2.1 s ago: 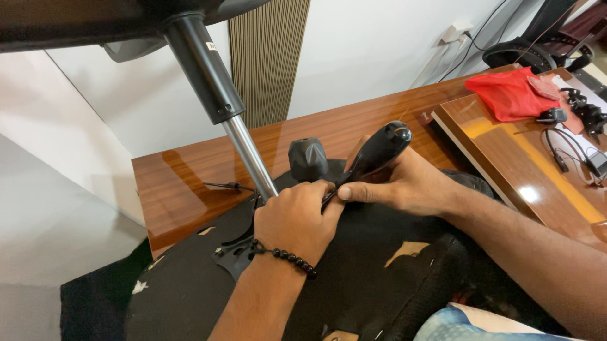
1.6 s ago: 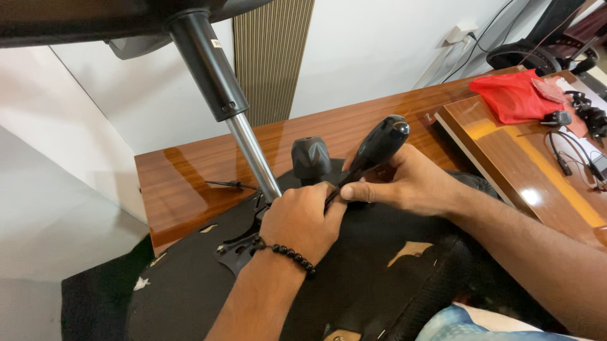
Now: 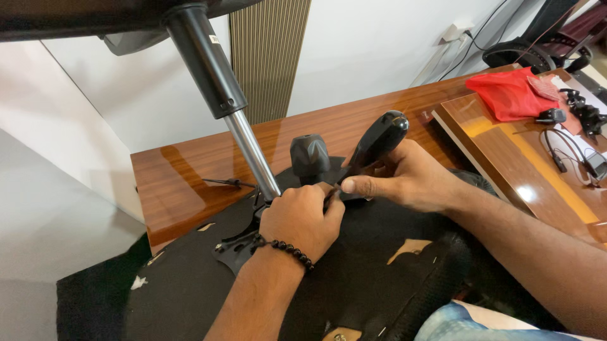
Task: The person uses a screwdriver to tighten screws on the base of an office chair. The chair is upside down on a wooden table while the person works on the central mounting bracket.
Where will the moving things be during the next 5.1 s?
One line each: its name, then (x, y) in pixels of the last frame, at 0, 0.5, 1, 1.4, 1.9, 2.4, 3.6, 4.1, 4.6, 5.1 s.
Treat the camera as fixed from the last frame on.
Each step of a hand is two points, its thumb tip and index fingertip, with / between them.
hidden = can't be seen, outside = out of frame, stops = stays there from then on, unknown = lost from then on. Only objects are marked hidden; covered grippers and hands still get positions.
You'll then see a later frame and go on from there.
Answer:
right hand: (350, 187)/(346, 169) (351, 187)/(342, 165) (349, 190)/(343, 172) (351, 184)/(343, 168) (353, 189)/(337, 167) (355, 184)/(338, 168) (351, 185)/(338, 163) (349, 187)/(338, 170) (355, 173)/(334, 157) (345, 179)/(339, 173)

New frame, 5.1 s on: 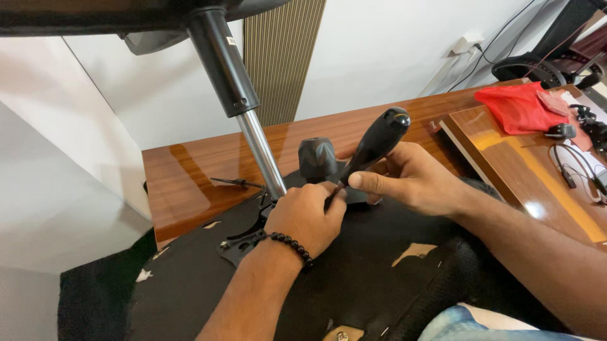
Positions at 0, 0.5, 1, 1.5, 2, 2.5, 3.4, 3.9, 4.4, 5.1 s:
black-handled screwdriver: (373, 148) (375, 154) (373, 149) (371, 148) (373, 157) (367, 148) (372, 155) (382, 166) (380, 157) (389, 165)
left hand: (343, 192)/(339, 198) (343, 197)/(335, 202) (343, 193)/(339, 199) (342, 193)/(334, 200) (343, 202)/(332, 211) (339, 198)/(334, 206) (342, 198)/(343, 199) (346, 199)/(343, 200) (349, 199)/(345, 200) (318, 219)/(324, 191)
right hand: (354, 182)/(348, 176) (359, 188)/(342, 174) (357, 186)/(343, 171) (358, 186)/(347, 168) (359, 195)/(342, 176) (357, 185)/(348, 168) (356, 186)/(345, 175) (364, 196)/(351, 173) (366, 189)/(353, 168) (375, 193)/(367, 169)

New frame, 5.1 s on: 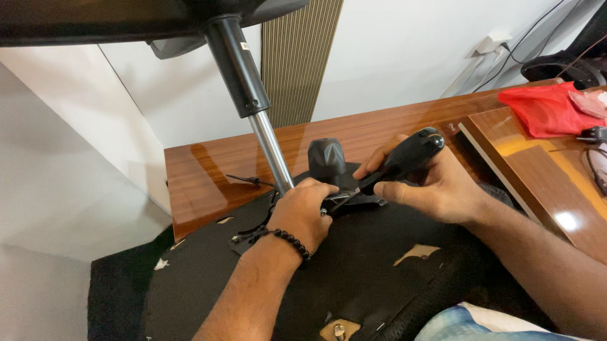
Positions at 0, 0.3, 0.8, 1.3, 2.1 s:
black-handled screwdriver: (395, 165) (395, 167) (387, 176) (385, 166) (386, 149)
left hand: (325, 218)/(332, 190) (332, 216)/(336, 200) (334, 215)/(338, 207) (333, 211)/(337, 203) (345, 202)/(337, 206)
right hand: (380, 192)/(373, 169) (374, 197)/(371, 175) (370, 208)/(359, 183) (367, 198)/(352, 179) (364, 180)/(359, 170)

